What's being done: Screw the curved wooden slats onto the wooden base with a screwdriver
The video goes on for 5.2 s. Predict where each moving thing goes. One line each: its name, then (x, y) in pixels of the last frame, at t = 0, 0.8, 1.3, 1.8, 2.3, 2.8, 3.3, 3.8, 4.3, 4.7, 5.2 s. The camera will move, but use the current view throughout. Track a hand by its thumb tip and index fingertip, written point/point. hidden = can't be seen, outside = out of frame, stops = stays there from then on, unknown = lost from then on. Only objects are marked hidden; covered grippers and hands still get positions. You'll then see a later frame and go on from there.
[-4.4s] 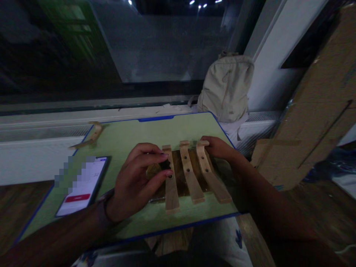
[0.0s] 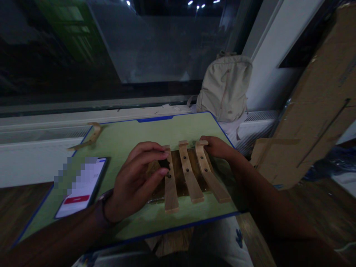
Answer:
dark metal screw: (169, 176) (168, 176) (168, 177) (165, 178) (168, 183) (174, 186) (176, 184) (177, 184) (175, 183) (176, 184) (176, 186)
left hand: (164, 169)/(169, 156) (164, 168)/(166, 156) (162, 165)/(163, 153) (161, 166)/(160, 156) (161, 163)/(158, 151) (172, 162)/(178, 153) (164, 164)/(163, 154) (167, 166)/(165, 156) (164, 161)/(165, 149) (165, 164)/(167, 154) (164, 164)/(165, 154)
right hand: (202, 147)/(202, 149) (203, 148)/(201, 149) (203, 147)/(202, 149) (202, 143)/(200, 145) (201, 135)/(202, 139) (197, 135)/(197, 133) (199, 135)/(199, 138) stops

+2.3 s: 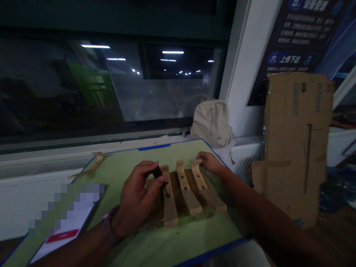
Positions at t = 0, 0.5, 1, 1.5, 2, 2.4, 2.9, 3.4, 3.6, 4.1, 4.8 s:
small black screwdriver: (159, 176) (169, 174) (165, 176) (166, 178) (167, 176) (167, 176) (166, 177) (166, 179) (164, 174) stops
dark metal screw: (167, 194) (173, 197) stops
left hand: (161, 176)/(159, 164) (170, 173)/(175, 165) (164, 175)/(163, 166) (166, 177)/(165, 167) (163, 174)/(164, 162) (164, 175)/(166, 165) (164, 174)/(164, 164) (167, 180)/(165, 171) (161, 172)/(160, 156) (162, 176)/(163, 164) (161, 175)/(164, 161)

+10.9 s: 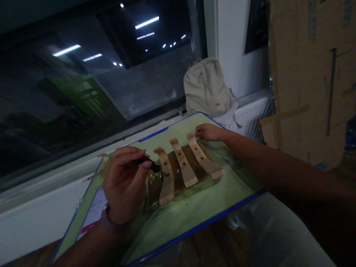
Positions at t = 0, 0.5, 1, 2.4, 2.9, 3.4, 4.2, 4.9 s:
small black screwdriver: (150, 164) (150, 159) (150, 157) (146, 162) (148, 160) stops
dark metal screw: (166, 174) (166, 174) (167, 174) (159, 177) (161, 175) stops
left hand: (150, 163)/(144, 155) (146, 158)/(136, 144) (144, 157)/(140, 144) (143, 160)/(146, 148) (145, 158)/(142, 149) (150, 160)/(138, 154) (147, 156)/(142, 147) (147, 157)/(142, 146)

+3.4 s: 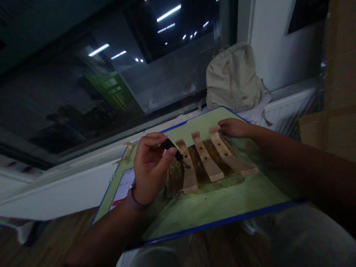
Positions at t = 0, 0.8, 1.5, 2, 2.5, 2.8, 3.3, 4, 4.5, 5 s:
left hand: (176, 149)/(165, 142) (173, 145)/(168, 137) (172, 146)/(168, 136) (171, 145)/(168, 132) (169, 144)/(167, 136) (172, 147)/(167, 140) (170, 145)/(167, 135) (173, 147)/(164, 140) (167, 145)/(166, 134) (169, 144)/(165, 130)

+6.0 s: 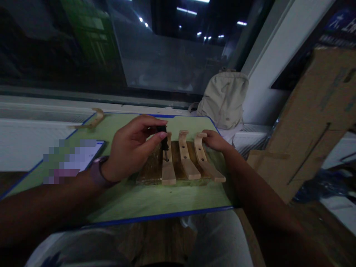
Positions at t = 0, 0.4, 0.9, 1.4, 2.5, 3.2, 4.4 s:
small black screwdriver: (164, 140) (163, 139) (163, 136) (162, 133) (163, 133) (165, 134) (165, 135)
dark metal screw: (167, 159) (164, 159) (163, 157) (161, 150) (164, 146) (164, 148) hidden
left hand: (168, 137)/(168, 125) (171, 139)/(169, 124) (166, 136)/(172, 119) (162, 135)/(170, 116) (169, 140)/(170, 125) (169, 142)/(175, 126) (168, 143)/(176, 126)

